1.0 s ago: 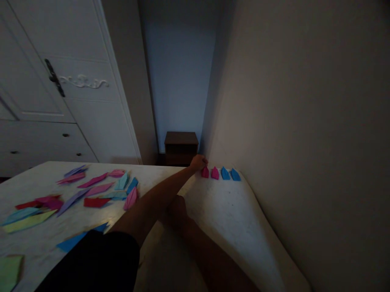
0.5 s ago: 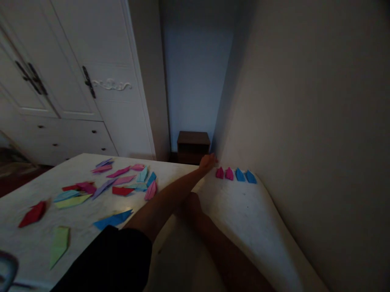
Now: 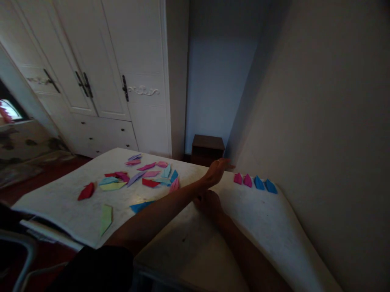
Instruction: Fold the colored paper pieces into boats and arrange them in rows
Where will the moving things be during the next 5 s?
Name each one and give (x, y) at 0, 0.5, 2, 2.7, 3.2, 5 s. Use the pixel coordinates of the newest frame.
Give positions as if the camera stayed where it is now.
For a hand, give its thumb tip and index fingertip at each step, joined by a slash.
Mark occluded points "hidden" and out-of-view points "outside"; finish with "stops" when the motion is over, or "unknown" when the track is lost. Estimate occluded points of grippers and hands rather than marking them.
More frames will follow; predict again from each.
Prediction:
light pink paper boat: (175, 186) (175, 186) (175, 191) (160, 196) (177, 202) hidden
left hand: (224, 161)/(234, 163) (167, 203)/(177, 209) (132, 214)/(140, 222) (132, 212)/(140, 219) (132, 210)/(141, 217) unknown

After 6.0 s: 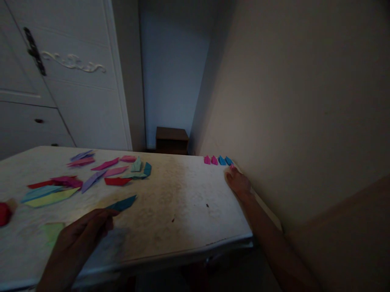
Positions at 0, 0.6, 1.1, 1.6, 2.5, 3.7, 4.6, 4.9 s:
light pink paper boat: (82, 161) (82, 161) (82, 161) (82, 161) (82, 161) (82, 161) (88, 161) (105, 170)
red paper boat: (4, 214) (4, 214) (1, 217) outside (9, 216) stops
right hand: (228, 173)/(231, 167) (197, 189)/(200, 196) (184, 202)/(188, 207) (185, 201)/(187, 205) (185, 199)/(190, 206) stops

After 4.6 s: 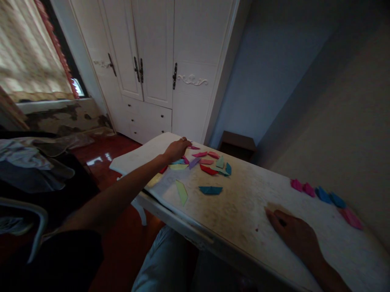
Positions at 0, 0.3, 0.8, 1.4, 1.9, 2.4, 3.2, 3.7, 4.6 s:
light pink paper boat: (194, 147) (204, 157) (239, 194) (265, 206) (275, 204) (284, 203) (331, 211) (330, 210) (333, 208)
left hand: (187, 147)/(191, 146) (194, 154)/(201, 156) (236, 185)/(235, 181) (261, 195)/(258, 192) (283, 196)/(277, 198) (289, 206)/(279, 202) (329, 207)/(329, 209) (330, 204)/(323, 204) (344, 218)/(345, 218)
right hand: (267, 212)/(271, 223) (268, 211)/(272, 223) (269, 211)/(273, 223) (282, 210)/(274, 209) (276, 208)/(271, 205) (290, 206)/(277, 205) (347, 238)/(332, 239) (343, 236)/(328, 238) (344, 236)/(329, 241)

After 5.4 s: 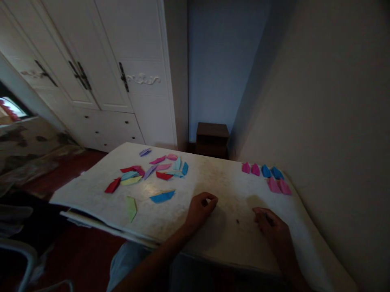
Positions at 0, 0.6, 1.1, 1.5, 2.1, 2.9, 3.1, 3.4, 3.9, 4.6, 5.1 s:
light pink paper boat: (172, 157) (172, 157) (171, 156) (170, 156) (169, 149) (161, 204) (166, 207) (173, 205) (175, 206) (168, 200) (238, 181)
left hand: (216, 199)/(216, 201) (173, 204)/(177, 208) (174, 207)/(178, 209) (175, 208)/(179, 209) (174, 205)/(177, 208) (155, 195)/(162, 203) (158, 194)/(167, 199) (172, 198)/(170, 196) (182, 213)/(180, 201) (172, 198)/(168, 193) (182, 205)/(183, 203)
right hand: (254, 209)/(251, 210) (176, 162)/(176, 160) (172, 158)/(177, 158) (173, 158)/(177, 160) (173, 151)/(175, 153) (177, 196)/(169, 194) (175, 200)/(170, 199) (176, 199)/(172, 195) (177, 201)/(180, 195) (171, 204)/(172, 204) (241, 183)/(240, 184)

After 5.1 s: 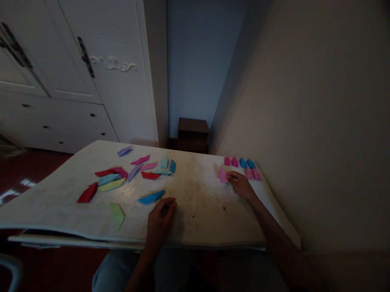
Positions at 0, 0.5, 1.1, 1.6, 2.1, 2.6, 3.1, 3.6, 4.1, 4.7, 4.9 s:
light pink paper boat: (224, 174) (237, 176) (240, 172) (240, 172) (241, 172) (242, 176) stops
red paper boat: (88, 193) (88, 193) (88, 193) (88, 193) (88, 193) (88, 193) (88, 193) (88, 193) (88, 192) (80, 197) (80, 199)
left hand: (176, 203)/(175, 201) (178, 205)/(178, 203) (179, 206)/(178, 204) (179, 206)/(178, 203) (179, 206)/(179, 204) (179, 207)/(180, 205) (131, 197)/(135, 195) (83, 182)/(85, 182) (95, 194)/(92, 185) (89, 198)/(78, 189) (91, 199)/(79, 191)
right hand: (226, 175)/(224, 177) (237, 180)/(236, 172) (230, 178)/(235, 172) (231, 177)/(233, 170) (232, 177)/(236, 169) (214, 189)/(211, 194) (188, 210)/(195, 222) (187, 211)/(193, 219) stops

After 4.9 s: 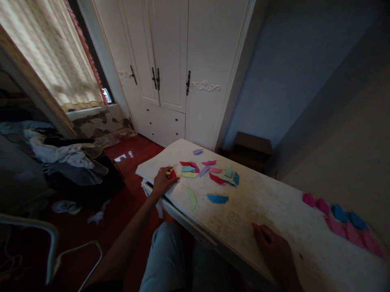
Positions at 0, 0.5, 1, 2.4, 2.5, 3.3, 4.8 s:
red paper boat: (172, 174) (174, 179) (174, 179) (174, 179) (174, 179) (173, 180) (284, 207)
left hand: (178, 177)/(173, 169) (179, 165)/(180, 160) (180, 165)/(181, 162) (181, 168)/(177, 163) (180, 175)/(174, 166) (178, 186)/(174, 182) (284, 204)/(283, 206)
right hand: (254, 225)/(255, 237) (254, 227)/(255, 238) (254, 226)/(253, 238) (254, 227)/(254, 239) (254, 227)/(254, 239) (255, 228)/(255, 240) (306, 241)/(300, 253)

